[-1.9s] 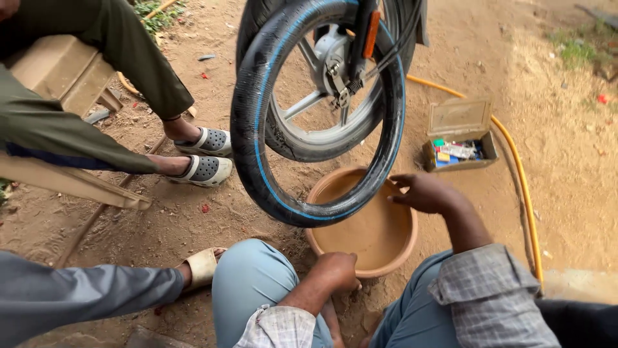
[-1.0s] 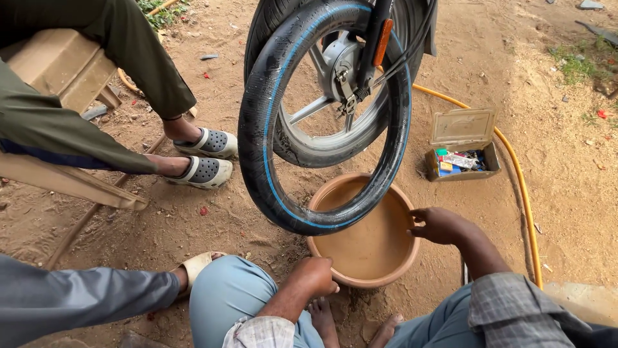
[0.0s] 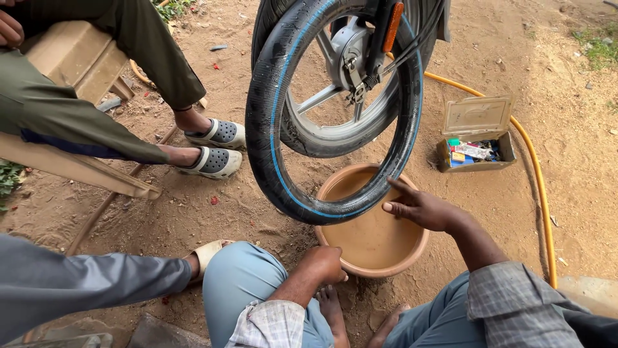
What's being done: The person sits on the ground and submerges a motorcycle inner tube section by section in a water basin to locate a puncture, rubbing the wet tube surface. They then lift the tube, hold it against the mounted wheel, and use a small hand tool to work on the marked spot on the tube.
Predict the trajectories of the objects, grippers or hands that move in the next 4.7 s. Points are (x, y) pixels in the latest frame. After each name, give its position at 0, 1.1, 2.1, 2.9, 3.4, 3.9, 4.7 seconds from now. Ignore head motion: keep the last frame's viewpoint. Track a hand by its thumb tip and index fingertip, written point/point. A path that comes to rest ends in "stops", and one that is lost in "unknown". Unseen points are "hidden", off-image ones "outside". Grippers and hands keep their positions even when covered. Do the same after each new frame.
right hand: (387, 210)/(392, 181) (408, 227)/(413, 205) (408, 226)/(413, 203) (442, 161)/(422, 161) (461, 152)/(424, 156) (412, 160)/(365, 168) (398, 165)/(380, 172)

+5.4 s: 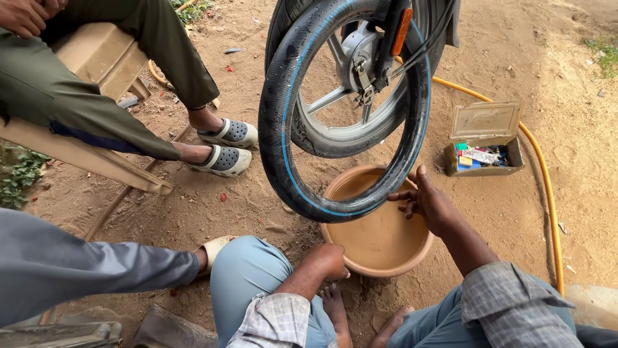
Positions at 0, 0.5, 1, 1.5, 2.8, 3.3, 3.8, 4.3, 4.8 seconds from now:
left hand: (346, 277)/(338, 259) (345, 276)/(338, 258) (345, 277)/(338, 261) (392, 241)/(379, 227) (388, 203)/(400, 210) (376, 187)/(378, 187) (390, 190)/(389, 188) (406, 210)/(414, 215) (351, 228)/(347, 235)
right hand: (424, 168)/(407, 174) (424, 168)/(402, 175) (433, 166)/(400, 175) (413, 200)/(404, 206) (400, 196)/(387, 197) (393, 206)/(379, 199) (406, 197)/(385, 196) (415, 200)/(402, 204) (399, 222)/(395, 227)

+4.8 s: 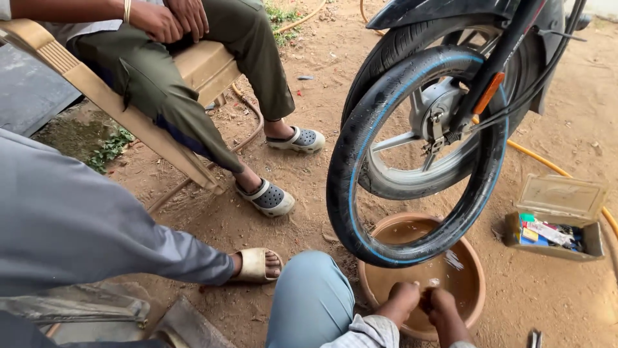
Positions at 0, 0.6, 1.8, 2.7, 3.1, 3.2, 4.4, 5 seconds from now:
left hand: (387, 272)/(381, 278) (277, 250)/(275, 252) (412, 247)/(416, 250) (413, 285)/(401, 287) (415, 245)/(424, 262) (413, 232)/(426, 251) (437, 236)/(435, 235) (437, 236)/(427, 230)
right hand: (437, 279)/(431, 283) (454, 261)/(452, 262) (482, 252)/(449, 241) (433, 293)/(432, 298) (446, 252)/(445, 265) (453, 244)/(450, 256) (452, 240)/(429, 234) (461, 235)/(420, 232)

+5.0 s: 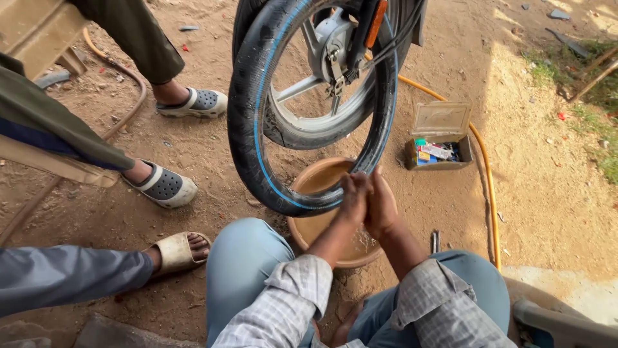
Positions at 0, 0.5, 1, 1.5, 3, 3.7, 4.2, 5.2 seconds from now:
left hand: (360, 176)/(350, 173) (322, 164)/(334, 167) (360, 216)/(348, 214) (369, 221)/(354, 203) (320, 182)/(302, 147) (235, 143)/(242, 159) (216, 138)/(244, 145) (209, 137)/(239, 143)
right hand: (380, 170)/(345, 176) (388, 164)/(356, 171) (373, 173)/(378, 186) (396, 178)/(387, 177) (402, 197)/(398, 178) (406, 194)/(407, 173) (448, 137)/(420, 143) (464, 141)/(429, 146)

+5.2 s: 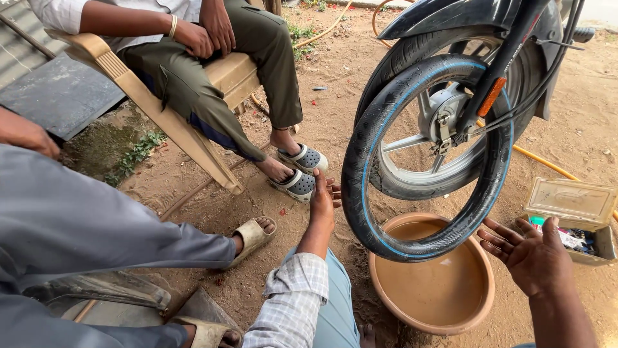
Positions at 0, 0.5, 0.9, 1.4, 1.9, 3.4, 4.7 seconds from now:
black inner tube with blue stripe: (358, 162) (358, 162) (358, 162) (358, 162) (358, 162) (346, 168) (394, 229)
metal tire levers: (539, 343) (539, 343) (539, 343) (539, 343) (539, 343) (539, 343) outside
left hand: (315, 171)/(334, 181) (310, 177)/(330, 183) (319, 178)/(331, 179) (314, 178)/(327, 181) (315, 178)/(329, 182) (360, 227)/(351, 216) (348, 200)/(349, 196)
right hand: (558, 218)/(519, 218) (597, 224)/(548, 216) (540, 251)/(529, 249) (488, 266)/(498, 248) (482, 274)/(505, 238) outside outside

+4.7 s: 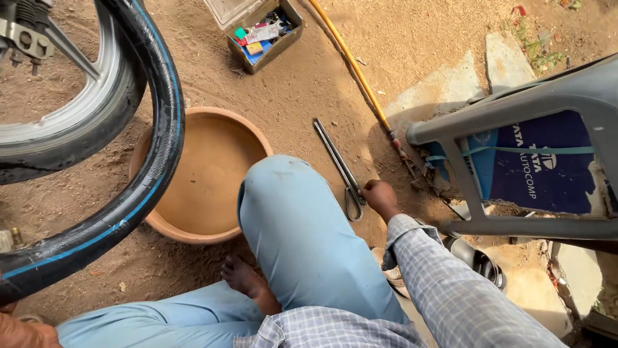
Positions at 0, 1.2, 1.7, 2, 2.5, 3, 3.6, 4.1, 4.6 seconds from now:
black inner tube with blue stripe: (121, 222) (13, 272) outside outside outside outside (12, 256) (60, 237) (61, 242)
round terracotta-coloured water basin: (203, 175) (203, 175) (203, 175) (203, 175) (203, 175) (203, 175) (240, 171) (300, 161) (340, 153)
metal tire levers: (340, 164) (335, 152) hidden hidden hidden hidden (353, 215) hidden hidden
left hand: (11, 269)/(14, 253) (22, 263)/outside outside (5, 268)/outside outside outside outside outside outside
right hand: (361, 192)/(365, 190) (356, 200)/(368, 198) (387, 245)/(393, 245) (385, 241)/(388, 247) (341, 204)/(341, 210) (321, 202)/(320, 207) (309, 194)/(306, 199) (338, 199)/(333, 201) (371, 192)/(372, 185)

